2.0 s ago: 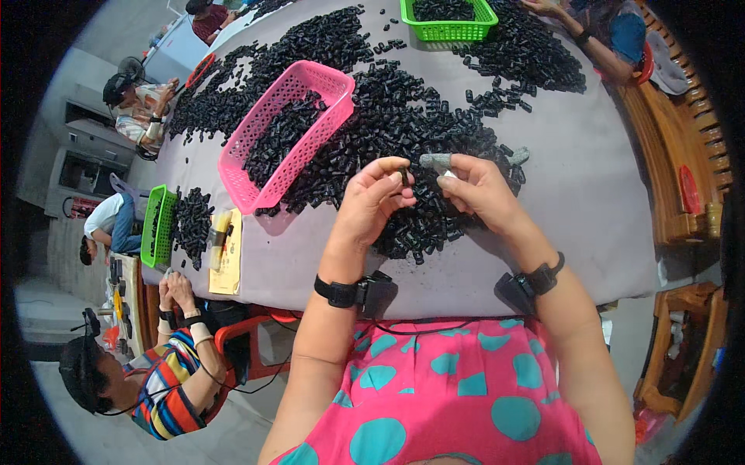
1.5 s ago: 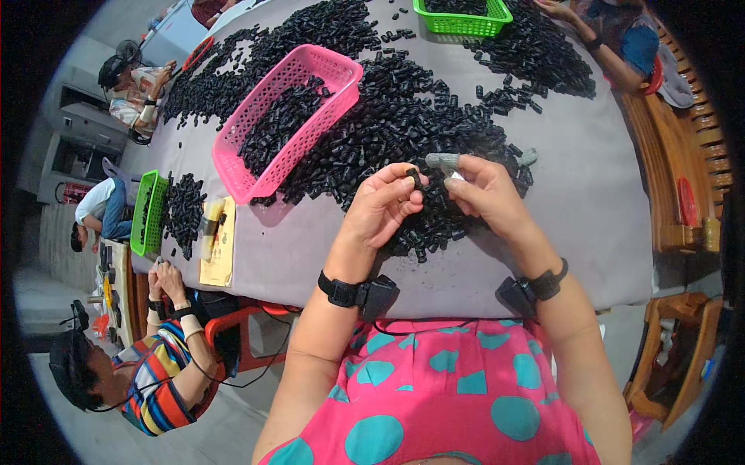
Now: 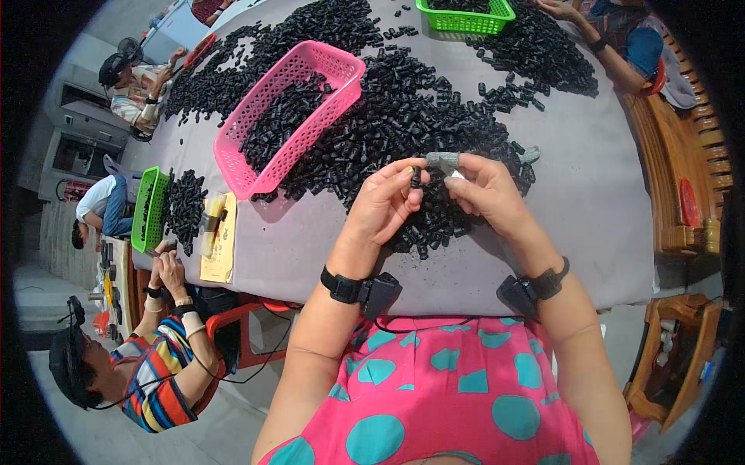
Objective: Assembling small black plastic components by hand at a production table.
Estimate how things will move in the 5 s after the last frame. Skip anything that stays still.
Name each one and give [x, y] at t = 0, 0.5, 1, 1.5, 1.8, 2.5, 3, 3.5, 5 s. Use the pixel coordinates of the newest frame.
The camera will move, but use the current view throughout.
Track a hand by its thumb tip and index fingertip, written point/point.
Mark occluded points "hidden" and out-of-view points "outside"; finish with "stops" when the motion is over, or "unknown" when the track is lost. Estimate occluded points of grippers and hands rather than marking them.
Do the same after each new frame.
small trimming knife with white handle: [455, 176] [455, 175] [455, 175] [455, 175] [455, 175] [447, 175] [446, 193] [447, 194] [448, 199]
left hand: [405, 170]/[420, 159] [403, 167]/[420, 161] [409, 172]/[420, 159] [409, 172]/[420, 161] [409, 170]/[423, 162] [406, 169]/[417, 157] [413, 176]/[422, 158] [413, 175]/[422, 159] [418, 179]/[428, 160]
right hand: [447, 181]/[438, 168] [447, 181]/[437, 164] [447, 180]/[443, 177] [447, 179]/[441, 176] [447, 179]/[441, 176] [447, 179]/[433, 170] [439, 198]/[424, 168] [440, 200]/[423, 171] [444, 203]/[421, 180]

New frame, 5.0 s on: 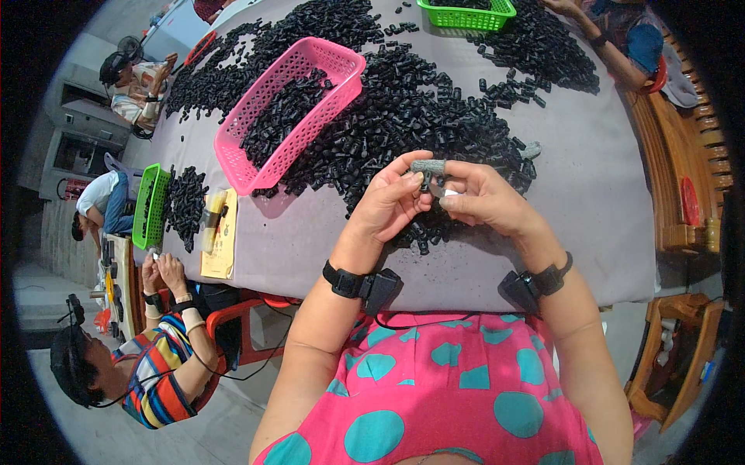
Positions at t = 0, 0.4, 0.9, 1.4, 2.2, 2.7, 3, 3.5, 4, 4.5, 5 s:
small trimming knife with white handle: [448, 193] [449, 189] [447, 193] [451, 184] [472, 182] [454, 166] [457, 166] [449, 181] [452, 184] [452, 183] [455, 171]
small black plastic component: hidden hidden hidden hidden hidden [412, 175] [419, 178] [431, 181] [427, 175] stops
left hand: [418, 174]/[428, 154] [418, 175]/[429, 154] [418, 174]/[428, 153] [420, 176]/[434, 153] [397, 152]/[397, 137] [409, 180]/[410, 169] [416, 171]/[412, 162] [428, 172]/[432, 166] [418, 164]/[430, 163] stops
right hand: [445, 198]/[422, 174] [445, 196]/[424, 176] [445, 197]/[423, 175] [445, 191]/[427, 178] [456, 160]/[441, 147] [451, 169]/[435, 153] [453, 168]/[439, 155] [442, 189]/[425, 166] [444, 194]/[427, 157] [446, 194]/[428, 160] [448, 179]/[434, 157]

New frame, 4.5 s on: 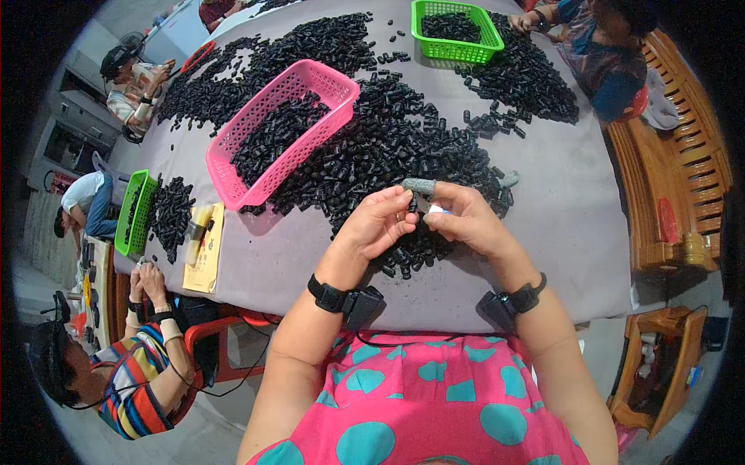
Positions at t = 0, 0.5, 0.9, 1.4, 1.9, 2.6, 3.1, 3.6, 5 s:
small trimming knife with white handle: [434, 209] [437, 198] [438, 197] [438, 198] [431, 209] [432, 214] [434, 205] [431, 212] [443, 189]
small black plastic component: [413, 203] [413, 200] [403, 190] [396, 188] [408, 196] [411, 201] [415, 204] [410, 202] hidden
left hand: [405, 191]/[414, 191] [404, 192]/[414, 191] [393, 184]/[405, 174] [385, 179]/[400, 173] [399, 187]/[410, 176] [406, 193]/[419, 181] [407, 195]/[420, 184] [404, 191]/[417, 180] [397, 195]/[398, 184]
right hand: [428, 219]/[413, 186] [431, 205]/[418, 184] [433, 201]/[422, 180] [432, 201]/[420, 181] [427, 215]/[413, 185] [427, 215]/[413, 197] [427, 212]/[416, 195] [425, 213]/[410, 198] [437, 190]/[427, 177]

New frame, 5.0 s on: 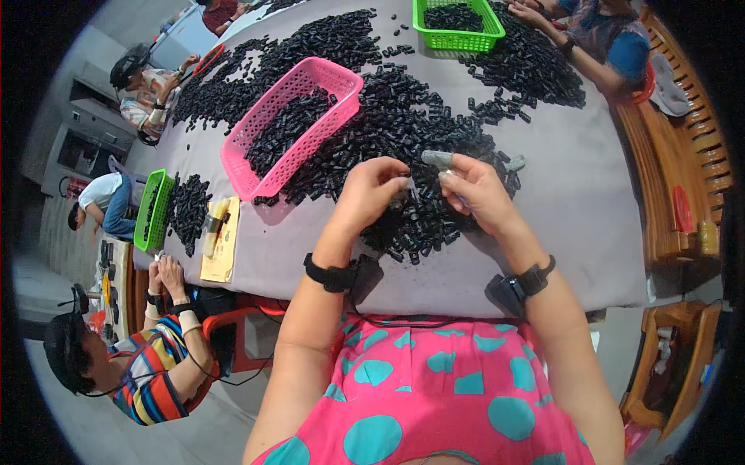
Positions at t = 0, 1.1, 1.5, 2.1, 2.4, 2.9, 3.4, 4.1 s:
small trimming knife with white handle: [448, 174] [436, 198] [437, 196] [437, 200] [436, 196] [443, 184] stops
small black plastic component: [409, 184] [418, 189] [417, 188] [418, 192] [418, 190] [424, 189] [410, 179] [408, 175]
left hand: [405, 182]/[406, 171] [413, 178]/[419, 171] [412, 179]/[420, 169] [415, 179]/[421, 170] [412, 180]/[420, 169] [414, 183]/[425, 168] [399, 171]/[411, 164] [397, 171]/[407, 159]
right hand: [442, 174]/[432, 163] [430, 201]/[415, 175] [431, 200]/[415, 175] [433, 204]/[416, 174] [432, 200]/[414, 175] [436, 187]/[422, 172] [441, 178]/[430, 167] [436, 185]/[424, 174]

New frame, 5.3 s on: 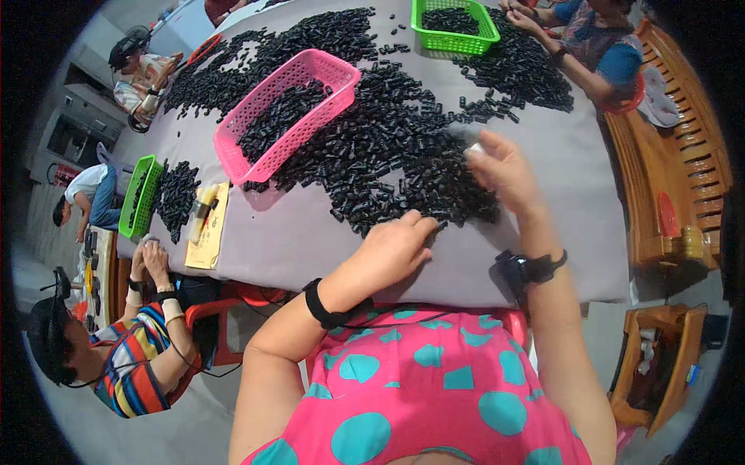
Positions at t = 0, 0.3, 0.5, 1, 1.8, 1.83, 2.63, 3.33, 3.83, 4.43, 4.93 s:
small trimming knife with white handle: [475, 150] [512, 166] [483, 156] [408, 145] [470, 214] [462, 210] [516, 137] [540, 160] [485, 108] [443, 135] [529, 180]
small black plastic component: hidden hidden hidden hidden hidden hidden [390, 195] [410, 213] [387, 216] [396, 218] [400, 226]
spare gray finger sleeve: [496, 160] [496, 160] [496, 160] [496, 160] [496, 160] [496, 160] [496, 160] [496, 160] [496, 160] [508, 170] [516, 177]
left hand: [429, 256]/[439, 227] [414, 229]/[419, 208] [407, 217]/[412, 202] [377, 201]/[380, 191] [437, 241]/[441, 233] [433, 236]/[436, 229] [383, 201]/[387, 190] [402, 217]/[408, 206] [384, 209]/[387, 214] [390, 218]/[396, 212] [394, 225]/[399, 218]
right hand: [468, 152]/[456, 133] [505, 167]/[501, 156] [477, 163]/[474, 152] [400, 152]/[397, 138] [466, 240]/[471, 189] [459, 234]/[463, 184] [498, 145]/[498, 124] [537, 166]/[534, 147] [488, 121]/[483, 104] [442, 150]/[430, 117] [533, 191]/[521, 158]

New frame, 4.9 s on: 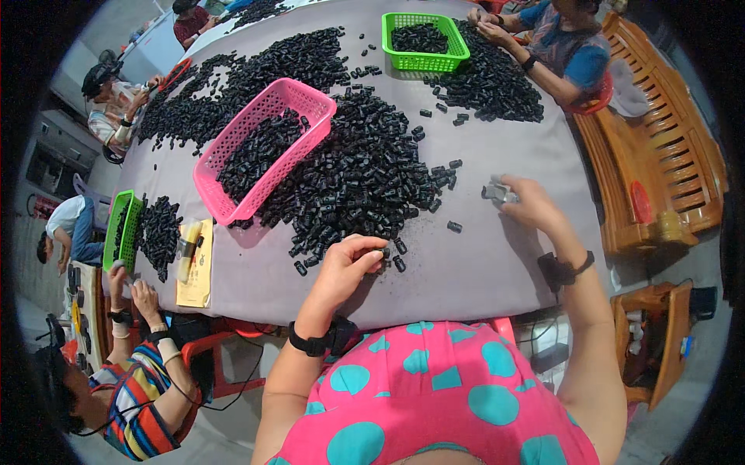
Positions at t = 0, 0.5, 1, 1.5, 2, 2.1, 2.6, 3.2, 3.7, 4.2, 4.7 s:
small trimming knife with white handle: [504, 194] [418, 165] [456, 108] [434, 107] [391, 139] [382, 147] [424, 148] [473, 198] [396, 165] [331, 285] [267, 397]
small black plastic component: [385, 252] [384, 255] [379, 252] [379, 253] [377, 244] [376, 246] [374, 252] [365, 243] hidden hidden hidden
left hand: [379, 252]/[384, 245] [379, 258]/[382, 252] [371, 256]/[377, 247] [371, 256]/[377, 247] [371, 247]/[377, 240] [370, 250]/[376, 241] [366, 255]/[373, 247] [360, 248]/[365, 237] [382, 225]/[385, 216] [467, 295]/[470, 289] [461, 294]/[464, 287]
right hand: [509, 205]/[495, 174] [424, 184]/[410, 155] [458, 113]/[453, 102] [438, 113]/[433, 103] [389, 153]/[377, 135] [384, 161]/[370, 143] [426, 159]/[418, 146] [468, 208]/[461, 200] [394, 175]/[388, 149] [343, 298]/[307, 278] [291, 389]/[268, 388]

